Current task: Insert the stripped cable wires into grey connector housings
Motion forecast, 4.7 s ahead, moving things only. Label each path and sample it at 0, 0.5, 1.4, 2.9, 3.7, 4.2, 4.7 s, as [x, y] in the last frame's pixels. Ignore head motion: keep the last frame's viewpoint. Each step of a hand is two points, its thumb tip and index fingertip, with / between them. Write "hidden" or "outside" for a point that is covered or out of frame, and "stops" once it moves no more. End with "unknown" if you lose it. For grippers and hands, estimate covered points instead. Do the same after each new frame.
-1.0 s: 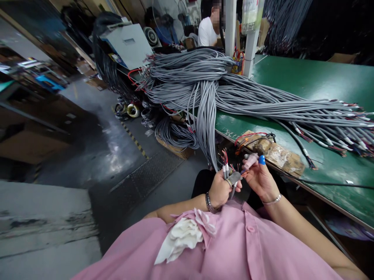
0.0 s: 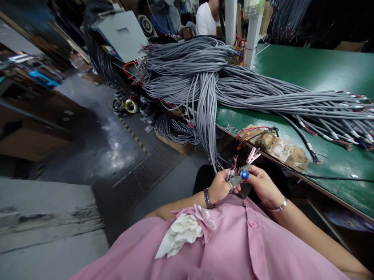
bunch of grey cables with stripped coloured wire ends: [233, 171] [230, 171] [231, 161] [238, 173] [231, 168] [229, 166] [228, 165]
left hand: [244, 179]/[239, 182] [241, 176]/[237, 180] [246, 167]/[242, 175] [251, 183]/[246, 185] [244, 176]/[242, 179] [242, 172]/[239, 177] [242, 170]/[239, 175]
right hand: [242, 174]/[242, 176] [240, 172]/[242, 173] [265, 152]/[250, 155] [244, 175]/[244, 177] [244, 172]/[244, 173] [244, 171]/[246, 174] [251, 167]/[248, 170]

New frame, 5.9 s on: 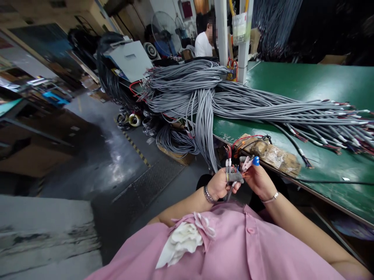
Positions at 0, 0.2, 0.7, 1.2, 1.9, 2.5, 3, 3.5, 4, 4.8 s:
bunch of grey cables with stripped coloured wire ends: [229, 166] [231, 166] [228, 171] [229, 169] [228, 169] [223, 171] [232, 170] [229, 174] [227, 178] [226, 190]
left hand: [241, 175]/[239, 180] [243, 176]/[241, 181] [242, 179]/[240, 186] [243, 176]/[241, 181] [242, 174]/[239, 178] [236, 174]/[235, 180] [243, 174]/[239, 178] [240, 176]/[237, 181] [238, 188]/[238, 182] [229, 188]/[235, 185]
right hand: [255, 158]/[244, 163] [255, 157]/[245, 161] [254, 160]/[246, 164] [255, 159]/[245, 162] [253, 160]/[246, 161] [256, 158]/[246, 163] [252, 160]/[246, 160] [260, 161]/[250, 164] [256, 176]/[253, 173] [244, 190]/[244, 188]

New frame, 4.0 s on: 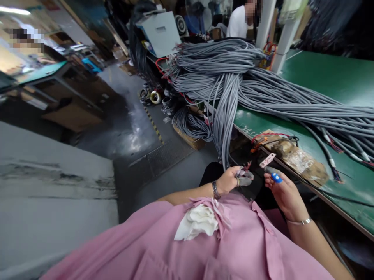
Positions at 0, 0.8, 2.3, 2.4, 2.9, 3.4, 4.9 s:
bunch of grey cables with stripped coloured wire ends: [242, 171] [239, 182] [248, 172] [247, 172] [239, 166] [241, 165] [248, 164]
left hand: [253, 183]/[253, 178] [244, 181]/[249, 180] [258, 177]/[253, 182] [257, 178]/[252, 183] [250, 170]/[246, 175] [252, 172]/[246, 178] [257, 173]/[253, 177]
right hand: [273, 177]/[270, 173] [259, 187]/[258, 185] [261, 178]/[260, 179] [259, 176]/[259, 179] [256, 176]/[257, 180] [261, 179]/[257, 181] [274, 162]/[266, 166]

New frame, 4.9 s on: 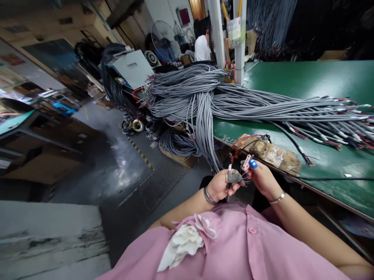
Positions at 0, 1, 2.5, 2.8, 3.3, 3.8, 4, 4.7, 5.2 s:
right hand: [252, 162]/[247, 167] [253, 160]/[246, 164] [253, 158]/[245, 162] [252, 158]/[245, 161] [257, 156]/[247, 161] [254, 161]/[248, 166] stops

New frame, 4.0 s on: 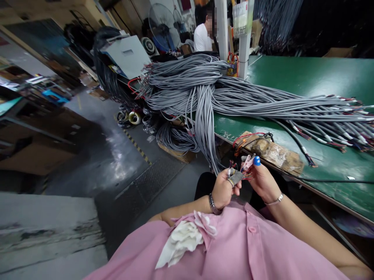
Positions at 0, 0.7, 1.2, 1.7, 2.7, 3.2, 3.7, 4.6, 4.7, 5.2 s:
bunch of grey cables with stripped coloured wire ends: [231, 170] [226, 171] [227, 168] [228, 171] [230, 170] [227, 177] [229, 179] [231, 178] [226, 174] [232, 179]
left hand: [241, 174]/[238, 180] [236, 174]/[234, 179] [238, 170]/[236, 177] [238, 173]/[236, 179] [239, 171]/[238, 176] [235, 180]/[232, 184] [237, 185]/[234, 188] [240, 183]/[237, 188] [236, 177]/[233, 183] [242, 185]/[240, 192]
right hand: [255, 158]/[246, 163] [255, 158]/[248, 161] [256, 158]/[246, 162] [258, 158]/[249, 162] [256, 157]/[248, 159] [250, 170]/[244, 178] [240, 183]/[242, 183] [243, 176]/[241, 179] [244, 177]/[241, 178] [239, 179]/[240, 180]

